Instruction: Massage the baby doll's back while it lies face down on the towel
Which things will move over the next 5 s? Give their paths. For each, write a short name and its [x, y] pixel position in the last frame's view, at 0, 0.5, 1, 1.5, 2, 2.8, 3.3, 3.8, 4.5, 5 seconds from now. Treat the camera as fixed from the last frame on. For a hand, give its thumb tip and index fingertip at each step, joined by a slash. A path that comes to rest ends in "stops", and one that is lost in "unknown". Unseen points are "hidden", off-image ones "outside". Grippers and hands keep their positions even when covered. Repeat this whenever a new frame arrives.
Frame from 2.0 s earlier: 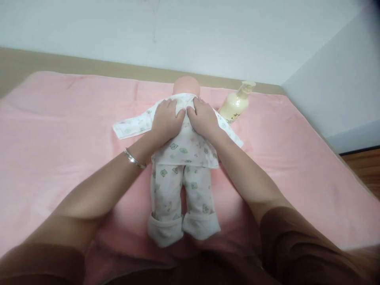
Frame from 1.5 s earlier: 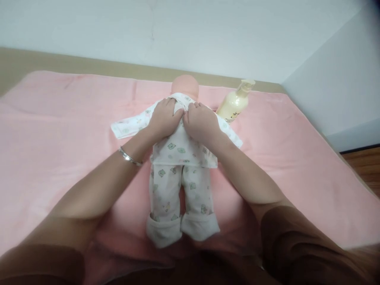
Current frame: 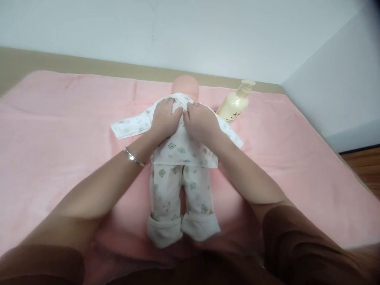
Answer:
left hand: [179, 108]/[180, 108] [180, 108]/[180, 104] [180, 108]/[180, 105] [180, 108]/[180, 105] [179, 109]/[178, 102] [181, 111]/[184, 111] [180, 112]/[183, 116] unknown
right hand: [186, 110]/[185, 112] [187, 108]/[188, 97] [187, 108]/[189, 97] [187, 107]/[188, 97] [187, 108]/[189, 97] [187, 110]/[188, 105] [187, 106]/[192, 100] [185, 113]/[187, 114] [183, 113]/[187, 118] [188, 107]/[190, 106]

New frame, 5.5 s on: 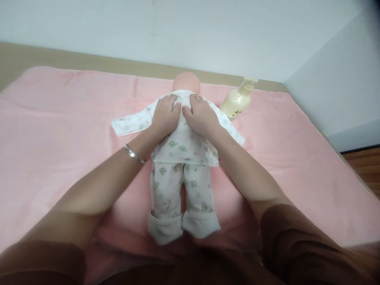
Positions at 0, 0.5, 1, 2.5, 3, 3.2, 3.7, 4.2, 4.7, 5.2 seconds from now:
left hand: [177, 103]/[182, 103] [177, 104]/[179, 99] [177, 104]/[178, 99] [179, 107]/[183, 109] [187, 114]/[186, 106] [179, 106]/[183, 110] [181, 111]/[184, 114] [177, 105]/[180, 110] [178, 106]/[178, 98] [177, 108]/[180, 104]
right hand: [186, 107]/[188, 101] [186, 106]/[192, 96] [186, 106]/[192, 96] [186, 109]/[188, 115] [192, 100]/[193, 107] [188, 107]/[191, 110] [190, 104]/[191, 103] [183, 114]/[183, 108] [186, 107]/[191, 95] [187, 108]/[192, 95]

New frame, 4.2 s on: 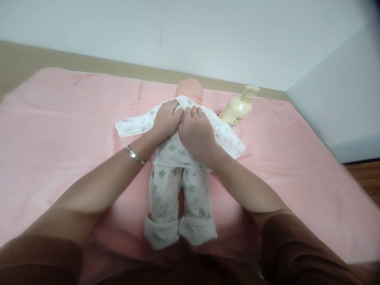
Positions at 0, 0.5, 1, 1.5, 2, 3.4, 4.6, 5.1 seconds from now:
left hand: [179, 110]/[183, 115] [180, 111]/[181, 103] [179, 112]/[183, 109] [178, 107]/[180, 115] [182, 114]/[187, 117] [177, 109]/[180, 105] [177, 109]/[180, 106] [173, 96]/[170, 89]
right hand: [184, 119]/[185, 112] [188, 112]/[194, 101] [189, 113]/[194, 101] [183, 120]/[189, 108] [189, 110]/[193, 107] [190, 113]/[185, 99] [192, 111]/[182, 94] [236, 75]/[230, 50]

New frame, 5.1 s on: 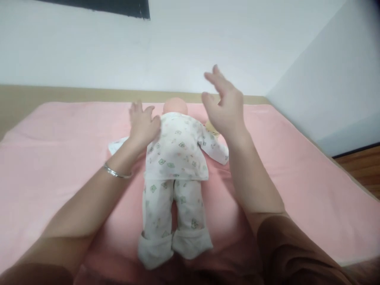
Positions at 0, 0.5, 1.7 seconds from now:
right hand: [205, 95]/[198, 76] [216, 87]/[220, 75] [212, 100]/[210, 104]

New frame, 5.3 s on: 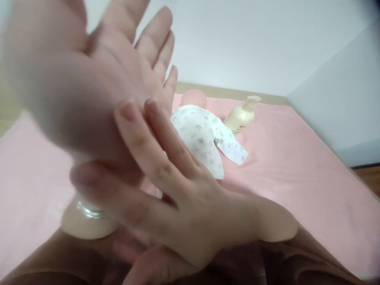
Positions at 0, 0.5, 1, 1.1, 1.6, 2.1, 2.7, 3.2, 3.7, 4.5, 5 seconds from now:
baby doll in white patterned pajamas: [195, 146] [195, 146] [195, 146] [195, 146] [191, 164] [190, 162] [189, 162] [190, 161] [190, 163] [193, 163] [193, 164]
right hand: [114, 233]/[115, 161] [254, 89]/[200, 33] [190, 106]/[182, 104] [192, 108]/[183, 106] [198, 118]/[194, 109] [191, 120]/[188, 110] [193, 120]/[196, 109] [189, 127]/[186, 113] [190, 128]/[192, 116] [194, 123]/[199, 122] [192, 126]/[196, 117]

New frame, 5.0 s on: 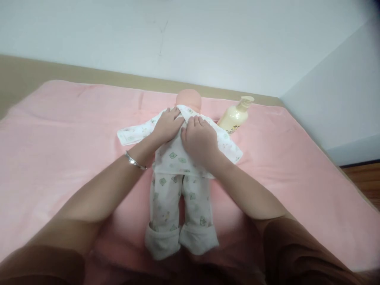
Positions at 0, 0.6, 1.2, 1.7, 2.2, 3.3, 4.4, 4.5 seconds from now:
left hand: [180, 118]/[187, 117] [181, 121]/[185, 120] [178, 119]/[176, 115] [179, 119]/[177, 114] [181, 123]/[183, 129] [179, 118]/[185, 117] [180, 123]/[184, 127] [179, 121]/[183, 125]
right hand: [185, 126]/[190, 117] [189, 121]/[193, 117] [188, 119]/[190, 110] [187, 120]/[191, 111] [189, 120]/[192, 113] [185, 127]/[182, 125] [187, 120]/[191, 109] [186, 123]/[191, 112]

